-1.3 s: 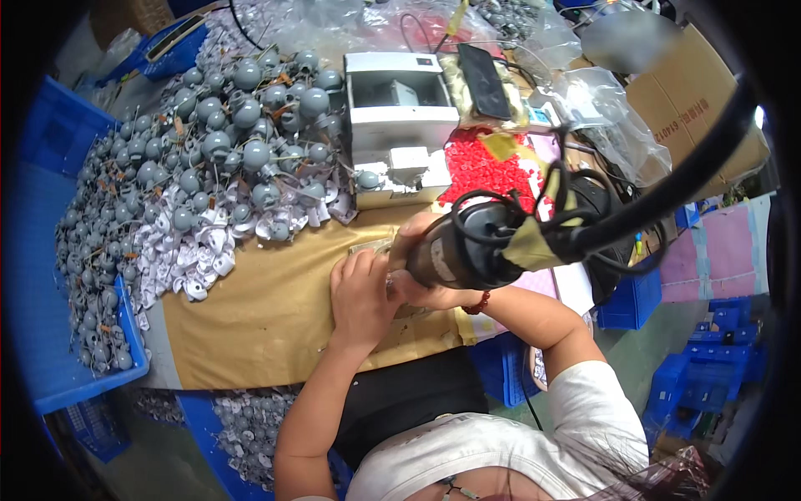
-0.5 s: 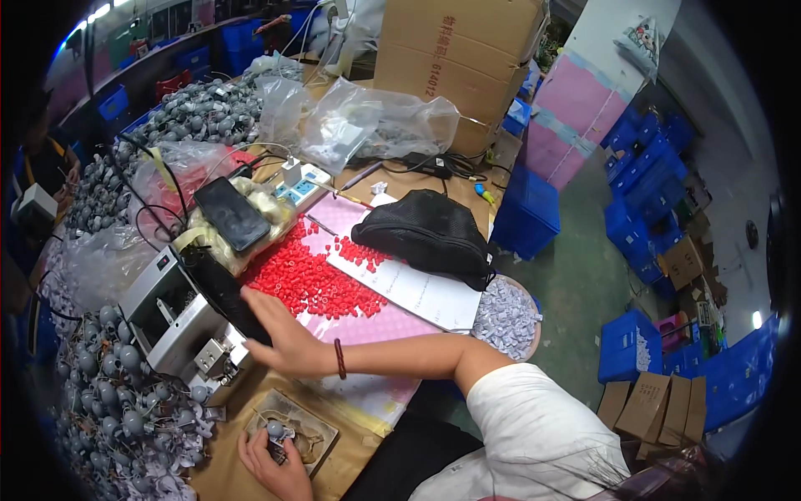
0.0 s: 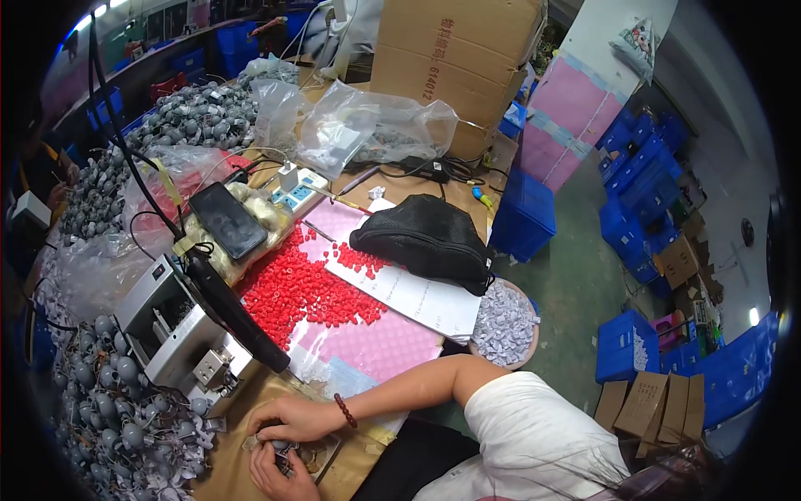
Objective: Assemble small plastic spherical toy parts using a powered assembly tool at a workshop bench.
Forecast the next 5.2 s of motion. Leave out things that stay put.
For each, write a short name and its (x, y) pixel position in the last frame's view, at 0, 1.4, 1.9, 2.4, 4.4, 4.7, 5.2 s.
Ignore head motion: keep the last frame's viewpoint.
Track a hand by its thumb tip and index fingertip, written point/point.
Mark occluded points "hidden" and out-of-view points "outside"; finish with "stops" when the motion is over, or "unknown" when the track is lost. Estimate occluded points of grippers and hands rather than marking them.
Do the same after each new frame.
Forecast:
grey spherical toy part: (280, 447) (284, 451) outside outside hidden hidden hidden
flat metal blade tool with taped red handle: (340, 202) hidden hidden hidden (149, 284) (165, 301) (154, 287)
left hand: (258, 431)/(239, 422) (273, 440)/(257, 433) outside outside outside stops
right hand: (263, 439)/(252, 431) (250, 415)/(248, 417) (298, 449)/(283, 441) (339, 329)/(333, 327) (208, 286)/(195, 280) (211, 297)/(200, 291) (199, 287)/(191, 284)

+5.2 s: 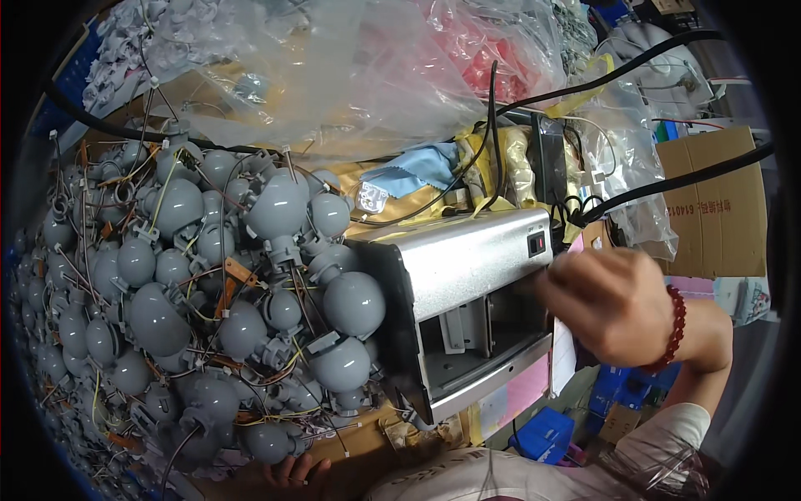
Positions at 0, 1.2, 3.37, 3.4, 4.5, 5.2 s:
flat metal blade tool with taped red handle: (536, 286) (463, 404) (463, 410) (464, 411) (456, 404) (453, 408)
left hand: (292, 463)/(291, 443) (307, 462)/(309, 446) (518, 212)/(474, 202) (517, 212)/(474, 202) (518, 225)/(476, 232) (515, 225)/(476, 236)
right hand: (562, 318)/(556, 304) (472, 417)/(461, 423) (469, 422)/(454, 417) (469, 421)/(453, 416) (460, 408)/(443, 408) (460, 408)/(445, 424)

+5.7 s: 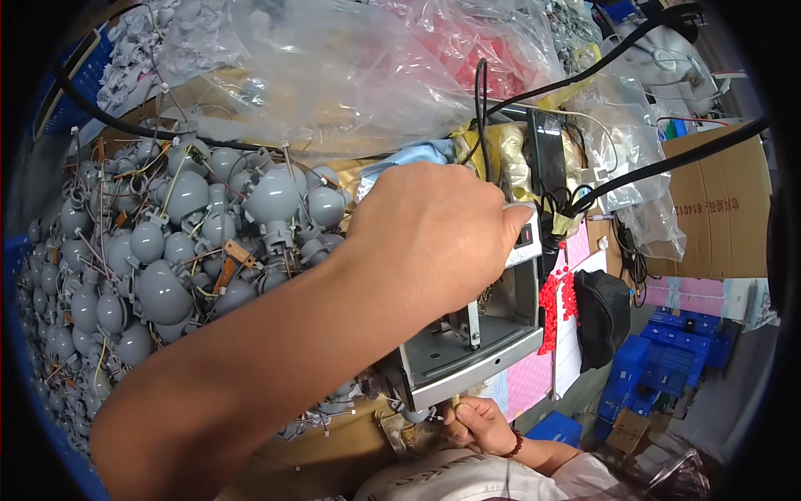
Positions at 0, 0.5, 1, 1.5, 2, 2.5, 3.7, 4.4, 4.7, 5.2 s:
flat metal blade tool with taped red handle: (454, 402) (456, 404) (458, 410) (460, 406) (462, 403) (454, 410) (529, 403) (637, 370) (657, 377) (638, 250)
left hand: (510, 219)/(470, 230) (515, 220)/(466, 234) (515, 223)/(466, 237) (517, 222)/(465, 239) (516, 218)/(466, 235) (515, 216)/(466, 221) (483, 175)/(447, 184) (478, 173)/(445, 186) (481, 175)/(447, 188) (481, 171)/(448, 181)
right hand: (459, 407)/(444, 421) (458, 413)/(443, 422) (464, 408)/(444, 420) (468, 403)/(447, 415) (467, 401)/(446, 412) (456, 425)/(444, 436) (538, 424)/(525, 406) (662, 445)/(640, 409) (696, 410)/(669, 366) (545, 320)/(524, 304)

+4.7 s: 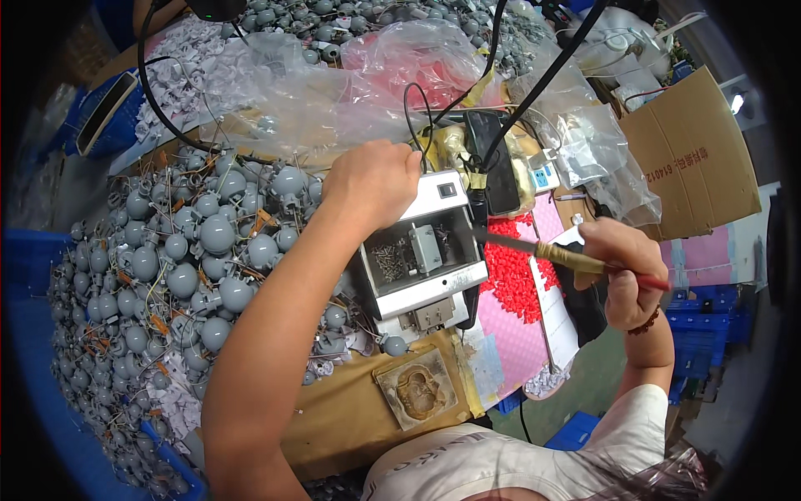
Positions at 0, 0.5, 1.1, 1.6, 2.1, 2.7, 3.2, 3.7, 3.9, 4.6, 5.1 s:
flat metal blade tool with taped red handle: (563, 257) (552, 187) (531, 186) (549, 171) (479, 266) (529, 295) (539, 224) (424, 224) (417, 225) (580, 333) (487, 372)
left hand: (414, 159)/(398, 174) (413, 156)/(399, 170) (416, 156)/(401, 171) (419, 161)/(406, 175) (419, 160)/(404, 174) (411, 159)/(393, 167) (400, 155)/(386, 159) (371, 128)/(370, 129) (342, 139)/(347, 131) (305, 427)/(289, 414) (304, 412)/(288, 397)
right hand: (621, 279)/(580, 252) (486, 255)/(466, 246) (473, 255)/(475, 246) (486, 248)/(493, 242) (487, 245)/(481, 238) (480, 260)/(466, 265) (497, 235)/(486, 227) (425, 209)/(404, 188) (422, 209)/(399, 187) (586, 327)/(567, 290) (490, 383)/(481, 368)

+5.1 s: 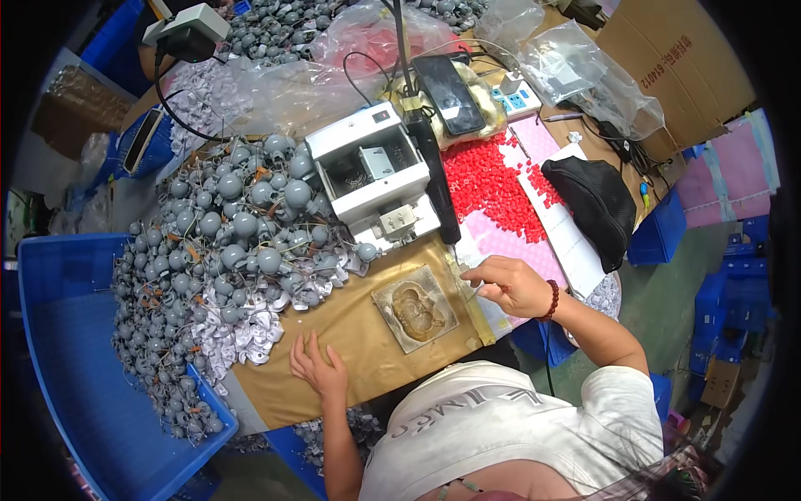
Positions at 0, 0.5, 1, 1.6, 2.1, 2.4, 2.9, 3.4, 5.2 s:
flat metal blade tool with taped red handle: (473, 282) (473, 284) (471, 287) (472, 164) (470, 238) (458, 273) (440, 296) (446, 292) (547, 129)
right hand: (476, 293)/(468, 280) (473, 294)/(469, 282) (470, 297)/(464, 283) (468, 173)/(456, 163) (456, 229)/(443, 224) (445, 288)/(448, 286) (439, 307)/(446, 302) (444, 304)/(445, 295) (497, 136)/(502, 132)

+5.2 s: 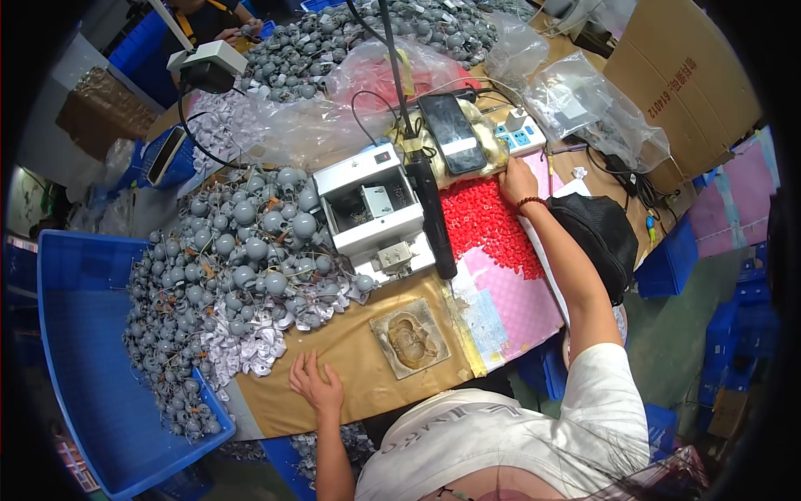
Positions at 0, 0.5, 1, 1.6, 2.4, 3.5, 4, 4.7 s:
bunch of small red plastic pieces: (542, 221) (542, 221) (542, 221) (542, 221) (542, 224) (522, 210) (508, 214) (493, 212)
right hand: (502, 172)/(507, 169) (490, 210)/(494, 208) (535, 258)/(538, 241) (549, 274)/(565, 254) (546, 259)/(558, 240) (527, 224)/(532, 210) (517, 200)/(523, 190) (498, 219)/(499, 206)

